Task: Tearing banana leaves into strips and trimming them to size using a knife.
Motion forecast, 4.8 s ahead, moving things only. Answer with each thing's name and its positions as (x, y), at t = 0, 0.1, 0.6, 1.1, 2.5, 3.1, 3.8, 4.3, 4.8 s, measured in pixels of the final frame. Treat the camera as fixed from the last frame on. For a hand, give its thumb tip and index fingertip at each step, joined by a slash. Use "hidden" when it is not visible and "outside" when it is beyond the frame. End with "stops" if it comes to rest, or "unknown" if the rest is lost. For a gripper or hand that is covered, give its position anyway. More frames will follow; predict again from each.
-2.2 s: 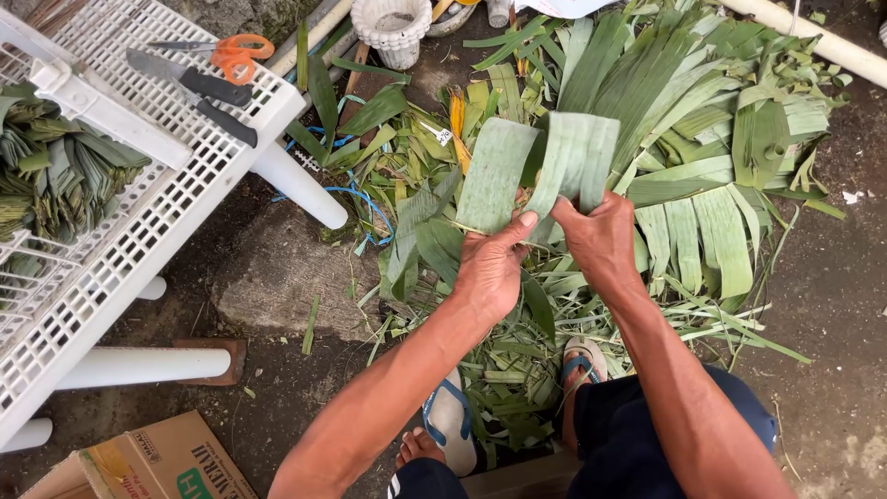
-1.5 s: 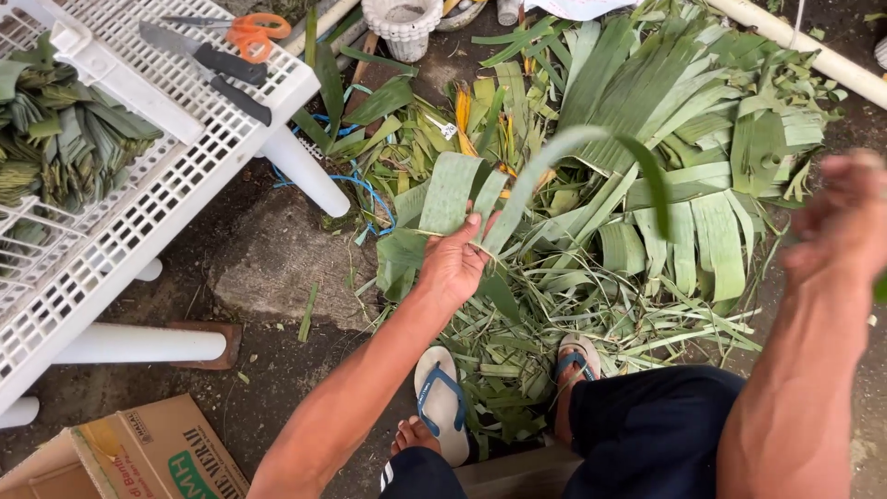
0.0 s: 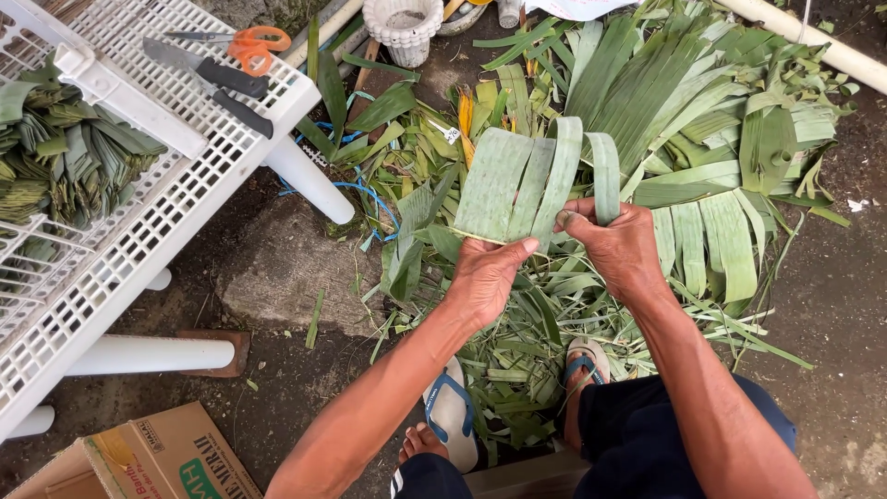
banana leaf section: (513, 187) (515, 185) (516, 185) (518, 185) (464, 201) (511, 182) (511, 178) (502, 187) (505, 189)
bunch of banana leaf strips: (606, 177) (608, 175) (610, 177) (609, 176) hidden (623, 157) (690, 141) (637, 172) (599, 179)
left hand: (539, 251)/(524, 224) (546, 245)/(530, 211) (537, 251)/(524, 222) (543, 242)/(528, 203) (487, 238)/(479, 234) (502, 190)/(525, 197) (528, 199)/(549, 193) (508, 195)/(510, 240) (515, 213)/(520, 249)
right hand: (560, 222)/(565, 209) (563, 223)/(566, 210) (563, 224)/(567, 212) (564, 225)/(568, 213) (763, 179)/(779, 174) (559, 183)/(566, 188) (661, 147)/(681, 159) (620, 183)/(615, 184) (575, 181)/(559, 194)

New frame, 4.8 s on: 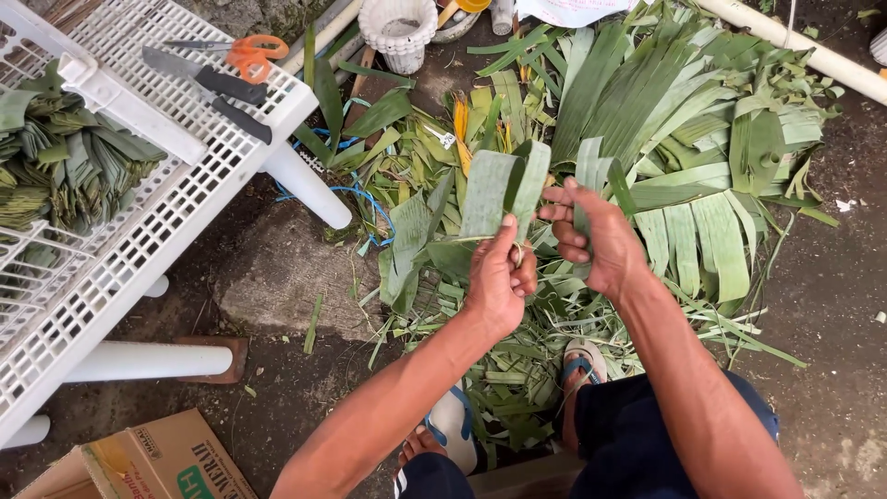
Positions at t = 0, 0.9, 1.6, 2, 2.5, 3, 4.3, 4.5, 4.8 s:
banana leaf section: (499, 191) (485, 193) (507, 197) (535, 202) (562, 173) (558, 183) (517, 180) stops
bunch of banana leaf strips: (590, 180) (729, 141) (590, 175) (579, 180) (616, 155) (610, 165) (601, 163) stops
left hand: (509, 214)/(514, 250) (487, 226)/(516, 221) (511, 229)/(543, 229) (537, 244)/(567, 257) (515, 214)/(555, 227) (527, 222)/(538, 223) (528, 247)/(520, 224) stops
right hand: (567, 183)/(551, 195) (683, 156)/(680, 151) (569, 207)/(566, 201) (545, 212)/(556, 218) (576, 191)/(592, 204) (573, 201)/(589, 216) (558, 219)/(576, 219) stops

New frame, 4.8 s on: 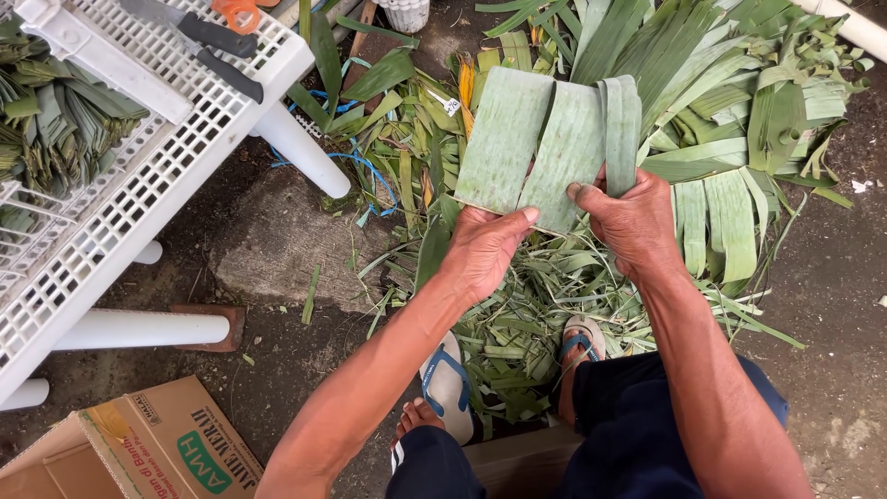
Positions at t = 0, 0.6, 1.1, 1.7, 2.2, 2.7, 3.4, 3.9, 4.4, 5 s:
banana leaf section: (531, 150) (533, 151) (531, 162) (475, 156) (506, 160) (503, 176) (490, 154) (531, 164) (566, 165) (568, 168)
bunch of banana leaf strips: (621, 133) (622, 135) (636, 133) (821, 191) (586, 171) (602, 145) (686, 144) (614, 172) (617, 159) (619, 159)
left hand: (536, 222)/(529, 198) (543, 216)/(533, 189) (546, 220)/(542, 191) (492, 194)/(480, 194) (515, 210)/(504, 189) (502, 186)/(507, 208) (495, 188)/(496, 221) (529, 201)/(529, 225) (539, 210)/(545, 224) (548, 212)/(552, 209)
right hand: (572, 190)/(588, 193) (574, 194)/(590, 195) (590, 171)/(610, 177) (737, 137)/(716, 144) (549, 176)/(558, 202) (549, 172)/(572, 185) (663, 139)/(661, 154) (598, 173)/(585, 175) (566, 189)/(581, 198) (571, 193)/(583, 196)

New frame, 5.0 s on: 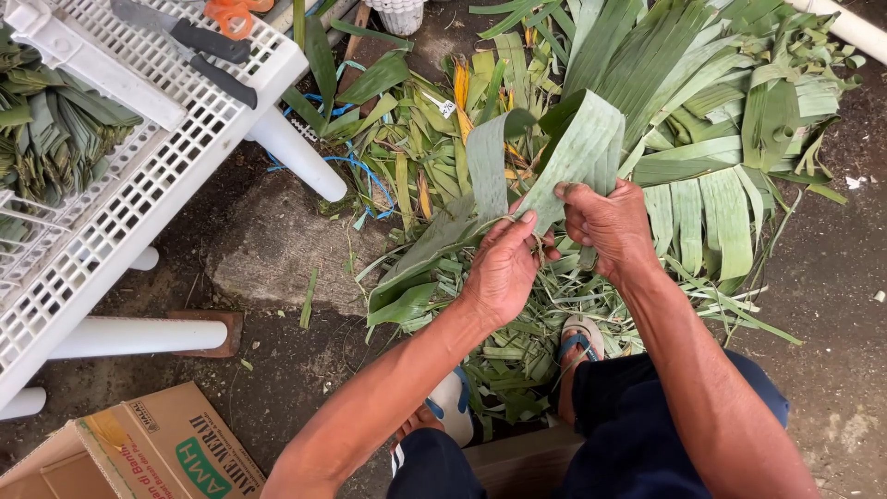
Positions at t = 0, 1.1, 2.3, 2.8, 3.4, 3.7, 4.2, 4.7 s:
banana leaf section: (554, 169) (476, 161) (496, 162) (504, 160) (525, 175) (503, 157) (526, 166) (519, 154)
bunch of banana leaf strips: (604, 159) (798, 197) (732, 125) (645, 162) (620, 144) (739, 120) (632, 168) (597, 158)
left hand: (535, 213)/(539, 210) (456, 188)/(466, 177) (513, 193)/(536, 190) (505, 181)/(525, 189) (484, 199)/(519, 239) (496, 191)/(514, 242) (504, 203)/(523, 208) (501, 190)/(518, 200)
right hand: (558, 193)/(569, 196) (870, 118)/(847, 124) (713, 111)/(702, 133) (630, 167)/(622, 149) (557, 169)/(572, 173) (706, 124)/(711, 133) (629, 177)/(610, 166) (552, 185)/(556, 195)

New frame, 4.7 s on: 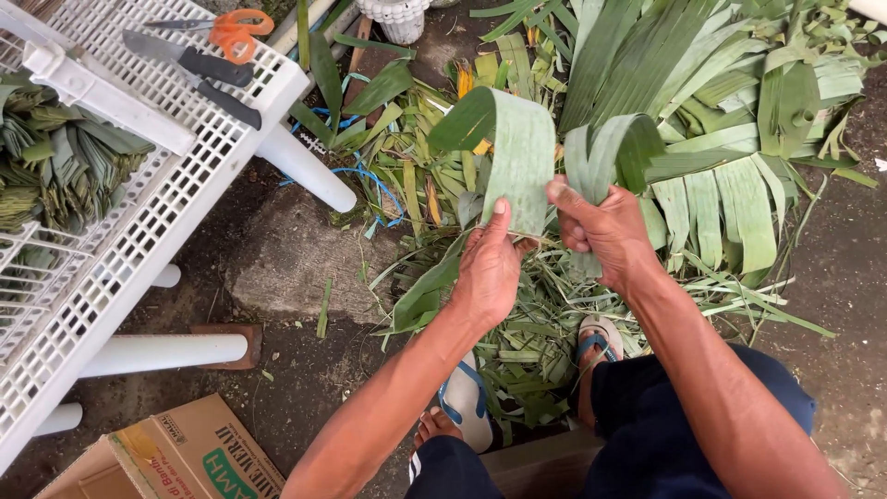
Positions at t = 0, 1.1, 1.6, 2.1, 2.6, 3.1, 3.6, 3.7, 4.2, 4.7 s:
banana leaf section: (518, 159) (543, 159) (541, 167) (497, 174) (523, 167) (521, 162) (564, 120) (562, 127) (508, 165) (524, 172)
bunch of banana leaf strips: (599, 159) (609, 153) (615, 149) (843, 179) (605, 147) (641, 150) (701, 129) (708, 124) (731, 124) (601, 166)
left hand: (502, 197)/(521, 205) (523, 210)/(537, 218) (523, 211)/(539, 211) (471, 215)/(488, 208) (499, 195)/(516, 199) (513, 188)/(523, 211) (565, 168)/(568, 191) (570, 167)/(573, 186) (517, 203)/(506, 216) (524, 215)/(522, 226)
right hand: (554, 189)/(559, 198) (560, 196)/(579, 213) (560, 195)/(573, 204) (862, 124)/(871, 150) (586, 161)/(574, 178) (584, 153)/(589, 161) (640, 122)/(644, 135) (643, 120)/(649, 133) (702, 137)/(699, 130) (581, 170)/(561, 171)

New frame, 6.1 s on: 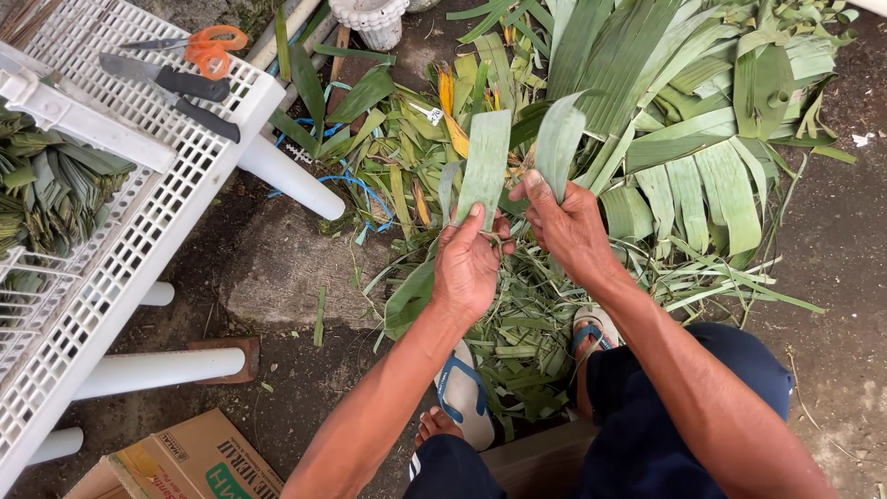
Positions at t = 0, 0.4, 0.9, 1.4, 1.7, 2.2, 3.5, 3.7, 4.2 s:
banana leaf section: (482, 166) (509, 173) (512, 181) (513, 181) (514, 184) (489, 210) (484, 183) (494, 170) (486, 192)
bunch of banana leaf strips: (557, 146) (563, 165) (565, 151) (563, 154) (556, 149) (731, 87) (577, 165) (598, 143) (674, 122)
left hand: (482, 204)/(489, 198) (501, 216)/(509, 208) (504, 217)/(512, 202) (503, 217)/(510, 199) (503, 216)/(512, 197) (472, 219)/(487, 214) (485, 209)/(501, 203) (504, 198)/(518, 197) (512, 224)/(520, 221)
right hand: (533, 174)/(513, 197) (512, 186)/(525, 197) (521, 197)/(535, 201) (517, 199)/(530, 205) (518, 198)/(529, 206) (705, 87)/(715, 98) (532, 176)/(548, 183) (552, 158)/(568, 166) (652, 136)/(657, 136)

